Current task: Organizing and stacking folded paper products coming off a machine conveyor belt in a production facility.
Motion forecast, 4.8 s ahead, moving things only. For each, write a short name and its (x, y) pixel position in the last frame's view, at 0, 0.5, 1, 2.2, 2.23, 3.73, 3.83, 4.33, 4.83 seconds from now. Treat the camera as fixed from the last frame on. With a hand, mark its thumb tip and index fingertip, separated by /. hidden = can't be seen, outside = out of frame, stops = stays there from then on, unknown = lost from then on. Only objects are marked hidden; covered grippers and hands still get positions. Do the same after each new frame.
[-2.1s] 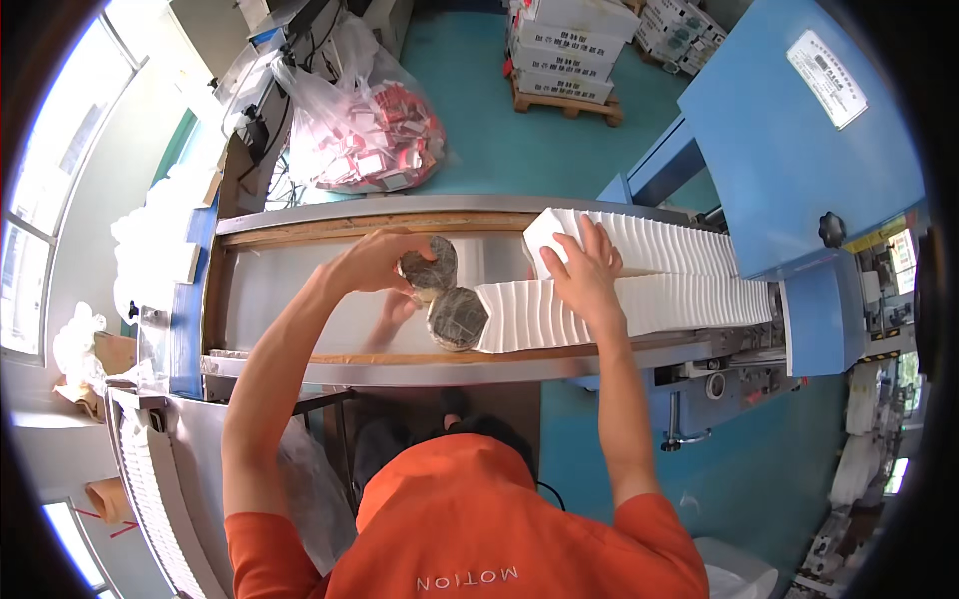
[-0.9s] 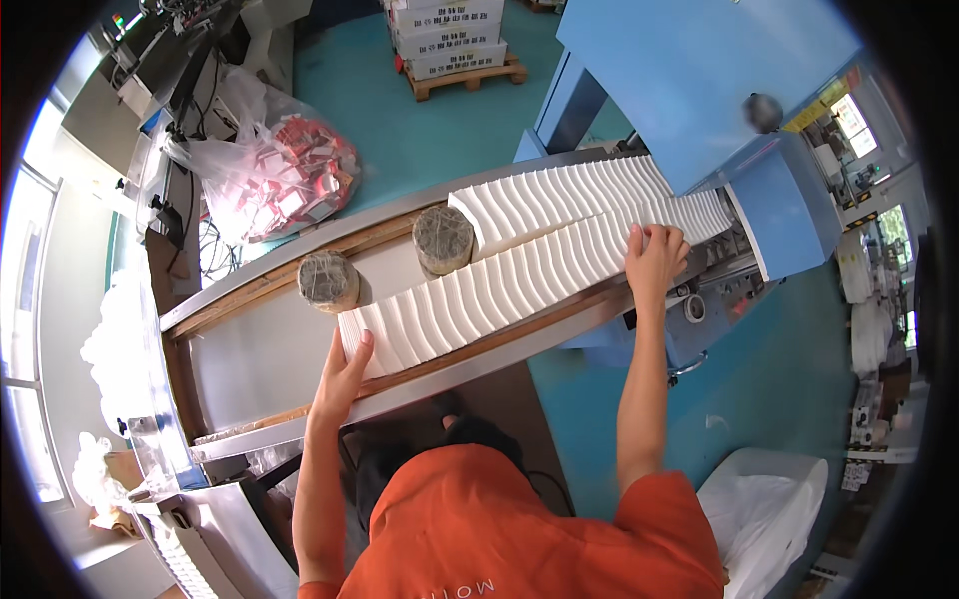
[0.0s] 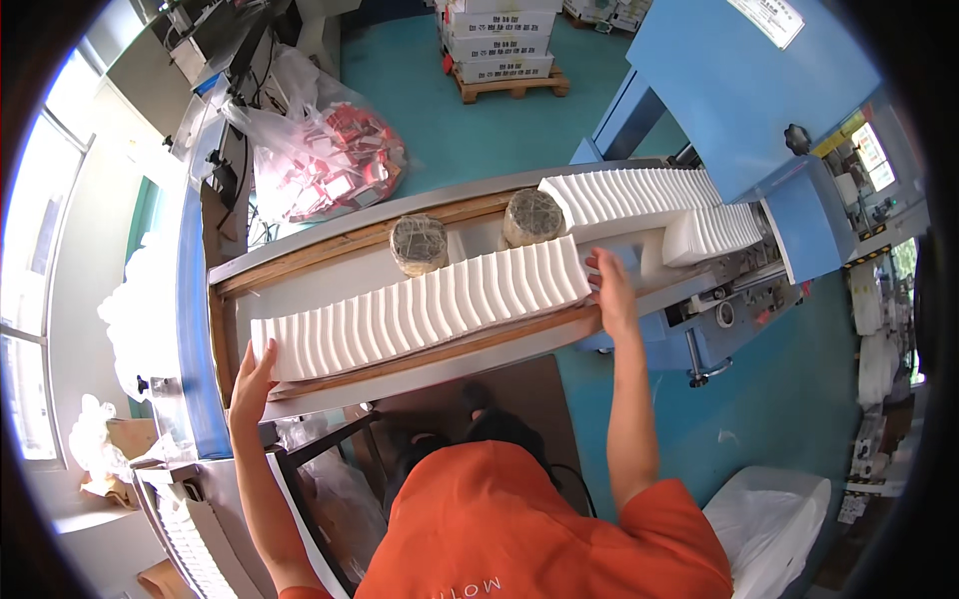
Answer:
long row of folded white napkins: (427, 310) (434, 302) (431, 306) (321, 546) (317, 549) (279, 556) (288, 559) (299, 532) (296, 531)
left hand: (268, 342)/(272, 333) (265, 342)/(269, 337) (259, 347)/(255, 340) (388, 572)/(401, 577) (380, 570)/(391, 573) (317, 567)/(319, 548) (327, 564)/(322, 549) (307, 588)/(303, 590) (251, 563)/(255, 583)
right hand: (601, 253)/(590, 251) (591, 274)/(593, 270) (583, 252)/(589, 267) (259, 547)/(233, 546) (253, 550)/(228, 549) (414, 376)/(418, 351) (339, 492)/(344, 458) (330, 534)/(347, 504) (300, 504)/(308, 481)

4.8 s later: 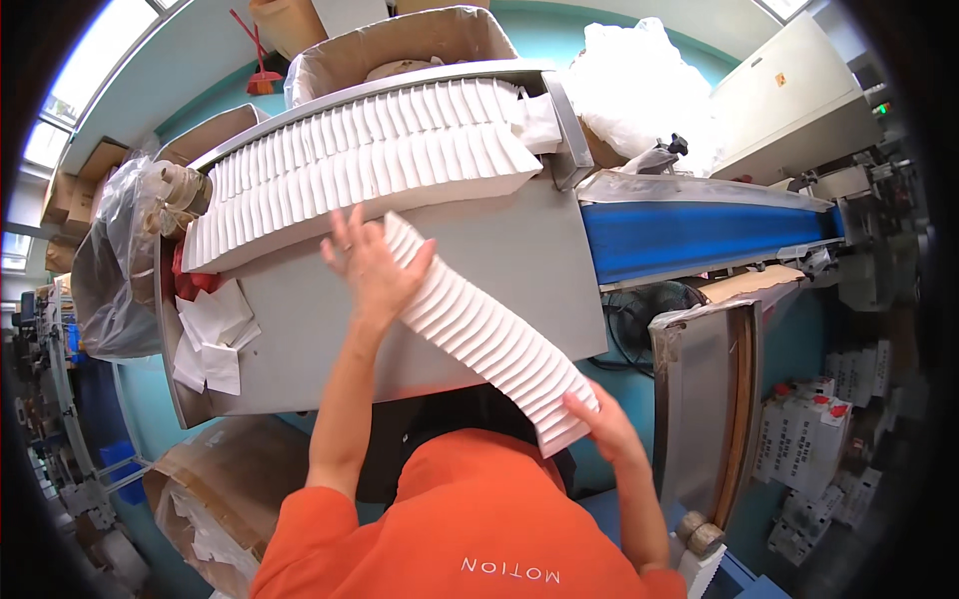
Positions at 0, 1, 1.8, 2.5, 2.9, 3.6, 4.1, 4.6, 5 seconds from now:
long row of folded white napkins: (487, 335) (450, 297) (452, 294) (448, 296) (447, 297) (460, 291) (457, 292) (462, 288) (467, 285)
small white napkin bundle: hidden hidden hidden (637, 208) (782, 188) (782, 188) (782, 188) (782, 188) hidden
small white napkin bundle: hidden hidden hidden hidden (638, 213) (761, 174) stops
small white napkin bundle: hidden hidden hidden hidden hidden (604, 242) (682, 220) stops
small white napkin bundle: hidden hidden hidden hidden hidden hidden (594, 266) (675, 224) (675, 224)
small white napkin bundle: hidden hidden hidden hidden hidden hidden hidden (590, 273) (648, 223)
left hand: (425, 247)/(377, 235) (330, 313)/(269, 321) (329, 301)/(266, 302) unknown
right hand: (566, 394)/(566, 377) (574, 234)/(566, 239) (567, 259)/(553, 267) (601, 248)/(587, 254) (595, 261)/(584, 260) (605, 254)/(592, 257) (591, 274)/(581, 271) (587, 274)/(576, 272) (573, 254)/(560, 261)

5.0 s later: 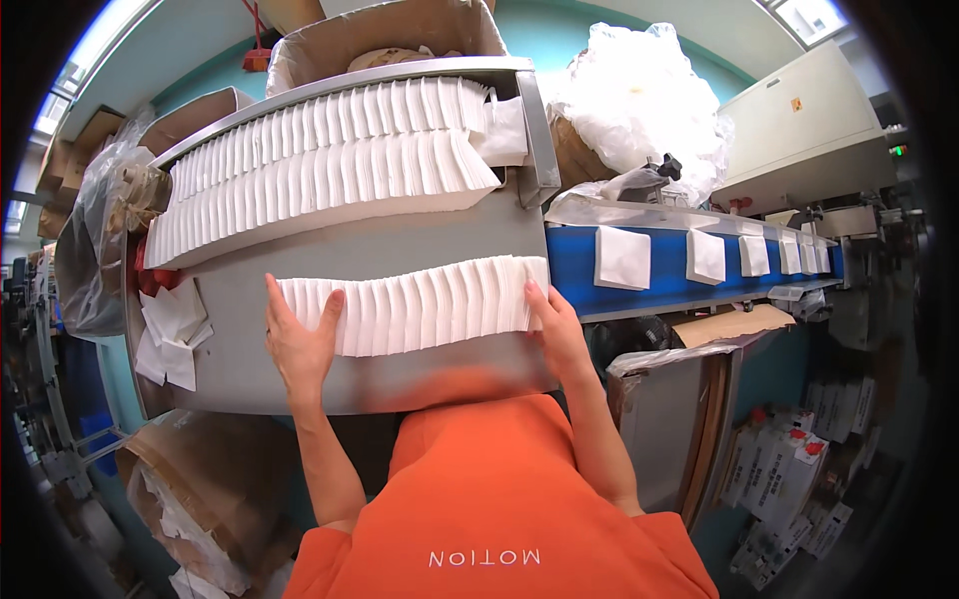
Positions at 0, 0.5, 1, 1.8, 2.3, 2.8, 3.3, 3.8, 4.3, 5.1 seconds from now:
long row of folded white napkins: (408, 310) (414, 313) (434, 312) (418, 311) (431, 307) (444, 307) (445, 308) (460, 308) (461, 306) (451, 306)
small white napkin bundle: hidden hidden (585, 252) (702, 254) (702, 254) (702, 254) hidden hidden hidden hidden
small white napkin bundle: hidden hidden hidden hidden hidden hidden hidden hidden (585, 255) (687, 255)
left hand: (338, 292)/(264, 274) (353, 294)/(282, 267) (362, 302)/(293, 270) (372, 309)/(302, 277) (388, 314)/(319, 272) (408, 321)/(335, 269) (416, 323)/(344, 267) (428, 325)/(353, 264) (435, 329)/(360, 265) (445, 327)/(365, 271)
right hand: (530, 285)/(518, 288) (512, 285)/(513, 280) (553, 286)/(544, 288) (530, 301)/(519, 296) (526, 296)/(513, 294) (521, 288)/(518, 284) (515, 293)/(518, 285) (551, 281)/(539, 282) (555, 288)/(542, 288) (519, 302)/(506, 300)

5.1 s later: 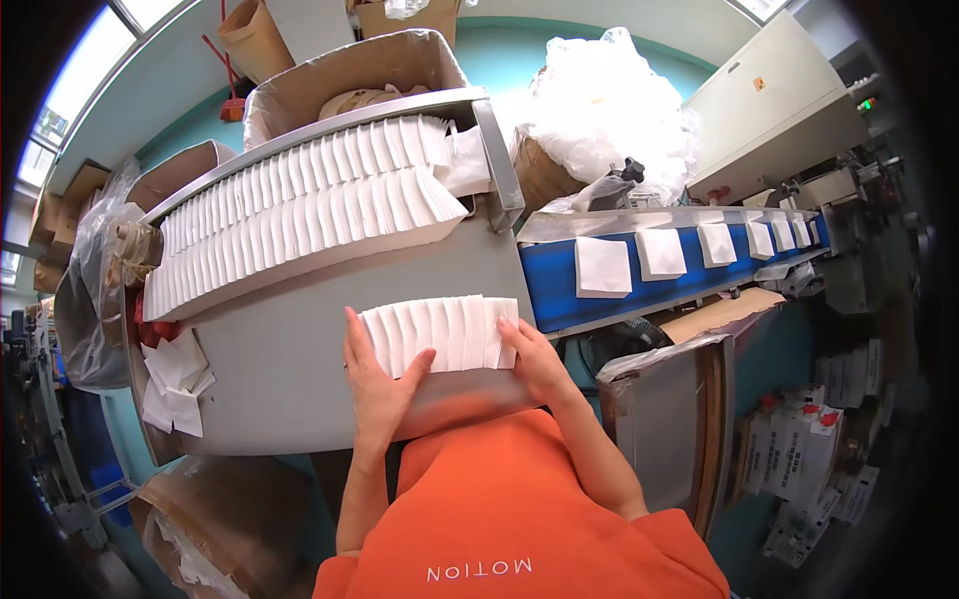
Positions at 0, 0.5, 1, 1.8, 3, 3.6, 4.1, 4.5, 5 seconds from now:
long row of folded white napkins: (436, 334) (441, 333) (447, 333) (446, 330) (462, 329) (463, 328) (448, 330) (488, 330) (490, 327)
small white napkin bundle: hidden hidden hidden hidden (512, 325) (645, 259) stops
small white napkin bundle: hidden hidden hidden hidden hidden (522, 310) (567, 265) stops
small white napkin bundle: hidden hidden hidden hidden hidden hidden (500, 330) (571, 270) (571, 270)
left hand: (432, 354)/(351, 308) (451, 359)/(373, 308) (475, 359)/(403, 301) (473, 353)/(412, 299) (477, 351)/(420, 298) (481, 352)/(418, 306) (477, 349)/(431, 311) (483, 345)/(459, 307) (510, 365)/(475, 315)
right hand: (502, 322)/(491, 323) (495, 326)/(490, 324) (491, 326)/(490, 320) (508, 333)/(496, 338) (519, 327)/(512, 322) (528, 323)/(519, 319) (500, 341)/(493, 338) (530, 300)/(510, 312) (541, 311)/(524, 316)

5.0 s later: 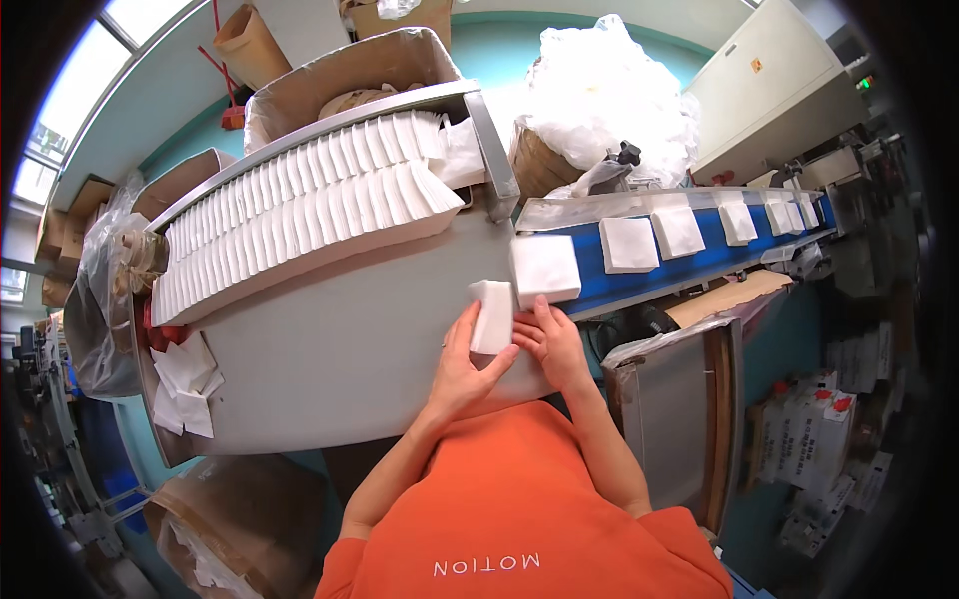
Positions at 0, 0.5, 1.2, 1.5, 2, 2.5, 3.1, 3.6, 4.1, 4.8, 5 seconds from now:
tape-wrapped cylindrical weight: hidden (697, 539) (697, 539) (697, 539) (653, 550) (653, 543) hidden hidden hidden hidden hidden
long row of folded white napkins: (491, 316) (587, 245) hidden hidden hidden hidden hidden hidden hidden hidden hidden
long row of folded white napkins: hidden (689, 591) (689, 591) (684, 572) (672, 548) (685, 547) (697, 494) (445, 440) (378, 416) (390, 330) (394, 334)
small white napkin bundle: (545, 270) (642, 239) hidden hidden hidden hidden hidden hidden hidden hidden hidden
small white napkin bundle: hidden hidden hidden hidden hidden hidden hidden hidden hidden (538, 310) (570, 252)
left hand: (512, 353)/(475, 305) (504, 396)/(494, 362) (619, 547)/(628, 538) (659, 554)/(700, 544) (650, 560)/(679, 522) (704, 516)/(703, 499) (675, 494)/(696, 389) (325, 479)/(266, 400) (287, 475)/(238, 429) (284, 344)/(233, 344) (295, 338)/(243, 328)
right hand: (541, 298)/(526, 304) (550, 336)/(536, 338) (643, 583)/(645, 578) outside outside (689, 594)/(700, 597) (680, 566)/(715, 551) (522, 500)/(562, 467) (486, 446)/(518, 380) (535, 308)/(529, 299) (512, 289)/(514, 287)

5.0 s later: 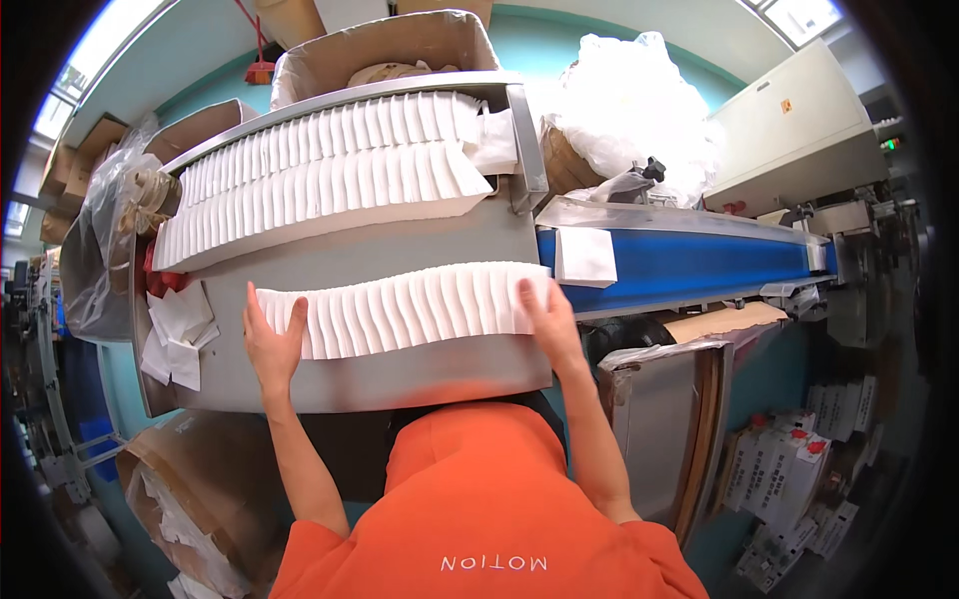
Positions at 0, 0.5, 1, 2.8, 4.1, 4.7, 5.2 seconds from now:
long row of folded white napkins: (402, 310) (420, 310) (416, 312) (435, 291) stops
small white napkin bundle: hidden hidden (572, 257) (747, 249) hidden hidden hidden
small white napkin bundle: hidden hidden hidden hidden (544, 290) (658, 254) (658, 254)
small white napkin bundle: hidden hidden hidden hidden hidden (543, 301) (630, 259)
left hand: (302, 301)/(248, 284) (304, 298)/(251, 283) (308, 299)/(254, 287) (356, 297)/(290, 274) (370, 299)/(311, 270) (384, 305)/(322, 271) (398, 309)/(331, 267)
right hand: (525, 282)/(525, 282) (550, 291)/(543, 290) (561, 292)/(546, 293) (510, 293)/(499, 297) (547, 302)/(541, 295) (541, 307)/(534, 300) (525, 323)/(514, 318)

